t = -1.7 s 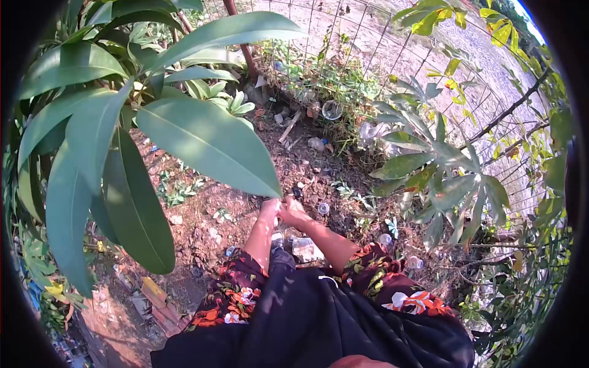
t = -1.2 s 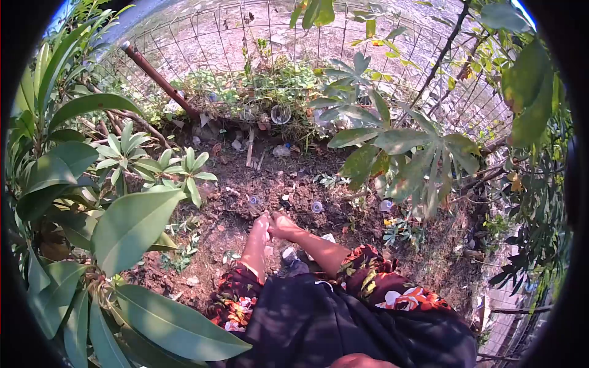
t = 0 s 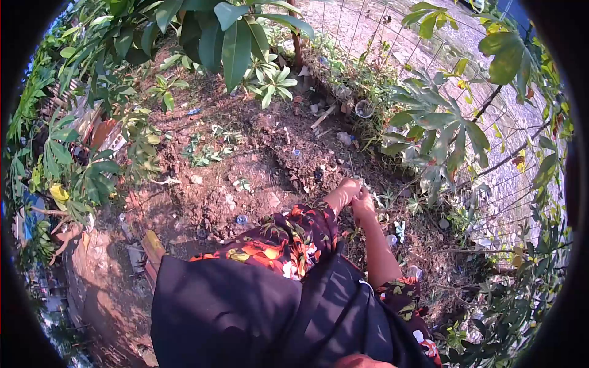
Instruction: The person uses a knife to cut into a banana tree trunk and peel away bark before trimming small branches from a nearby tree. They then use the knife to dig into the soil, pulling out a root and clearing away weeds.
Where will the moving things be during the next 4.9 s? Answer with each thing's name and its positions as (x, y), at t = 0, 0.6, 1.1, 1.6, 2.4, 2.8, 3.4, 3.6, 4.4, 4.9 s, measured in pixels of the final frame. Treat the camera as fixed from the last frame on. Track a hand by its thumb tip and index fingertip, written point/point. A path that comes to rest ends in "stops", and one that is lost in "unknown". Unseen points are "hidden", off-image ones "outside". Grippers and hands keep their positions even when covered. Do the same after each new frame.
knife with wooden handle: hidden hidden (325, 182) (320, 159) (318, 145) (322, 148) (323, 154) (323, 156) (325, 159) (304, 148)
left hand: (362, 178)/(362, 186) (336, 183)/(339, 189) (333, 180)/(337, 187) (328, 157)/(333, 164) (326, 141)/(328, 151) (329, 144)/(332, 154) (328, 160)/(318, 147) (331, 161)/(321, 147) (326, 165)/(322, 164) (308, 147)/(304, 151)
right hand: (353, 195)/(359, 187) (331, 198)/(337, 190) (328, 196)/(335, 187) (319, 174)/(327, 164) (313, 160)/(322, 155) (317, 166)/(327, 157) (331, 164)/(333, 163) (346, 152)/(334, 161) (327, 162)/(328, 168) (348, 172)/(345, 174)

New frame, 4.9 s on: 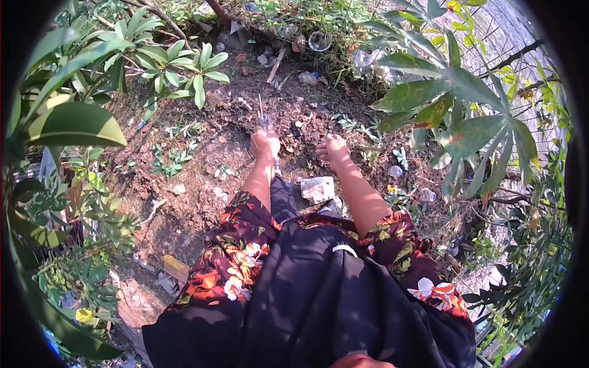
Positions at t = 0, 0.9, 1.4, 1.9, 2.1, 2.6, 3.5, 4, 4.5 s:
knife with wooden handle: (264, 132) (258, 98) (254, 92) (286, 77) (296, 74) (298, 74) (302, 82) stops
tuft of dry grass: hidden hidden hidden hidden hidden (334, 65) (329, 66) (322, 77) hidden
left hand: (268, 129)/(267, 134) (265, 91)/(258, 97) (261, 85)/(255, 93) (291, 72)/(289, 79) (300, 69)/(300, 74) (302, 70)/(301, 74) (305, 77)/(304, 81) stops
right hand: (326, 136)/(324, 138) (266, 113)/(264, 119) (266, 102)/(265, 107) (302, 86)/(302, 90) (317, 79)/(318, 84) (320, 71)/(320, 70) (328, 69)/(328, 68) (317, 84)/(321, 82) (344, 63)/(340, 66)

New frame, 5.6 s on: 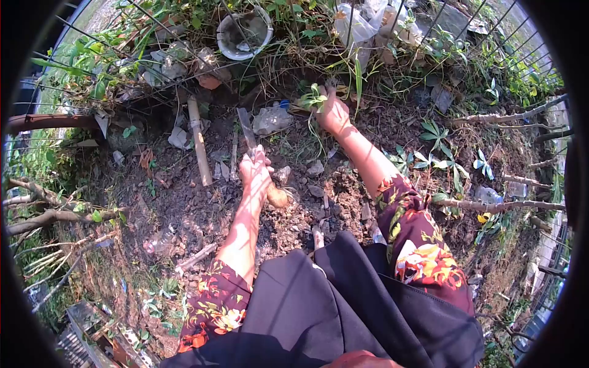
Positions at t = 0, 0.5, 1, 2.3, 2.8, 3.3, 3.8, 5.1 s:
knife with wooden handle: (257, 156) (255, 155) (261, 160) (279, 151) (283, 145) (276, 155) (270, 155) (258, 163)
small leafy weed clump: (314, 99) (314, 151) hidden hidden hidden hidden hidden hidden
long-bladed grass weed: (357, 74) (357, 74) (357, 74) (337, 79) (349, 122) (329, 109) (329, 109) hidden
left hand: (260, 146)/(262, 154) (261, 146)/(262, 152) (263, 150)/(266, 156) (285, 140)/(285, 151) (287, 135)/(290, 147) (280, 144)/(281, 152) (274, 144)/(277, 154) (261, 153)/(265, 162)
right hand: (315, 109)/(321, 95) (306, 155)/(309, 144) (317, 139)/(321, 137) (357, 37)/(354, 39) (355, 84)/(358, 86) (391, 69)/(401, 72) (308, 166)/(314, 163) (274, 104)/(291, 99)

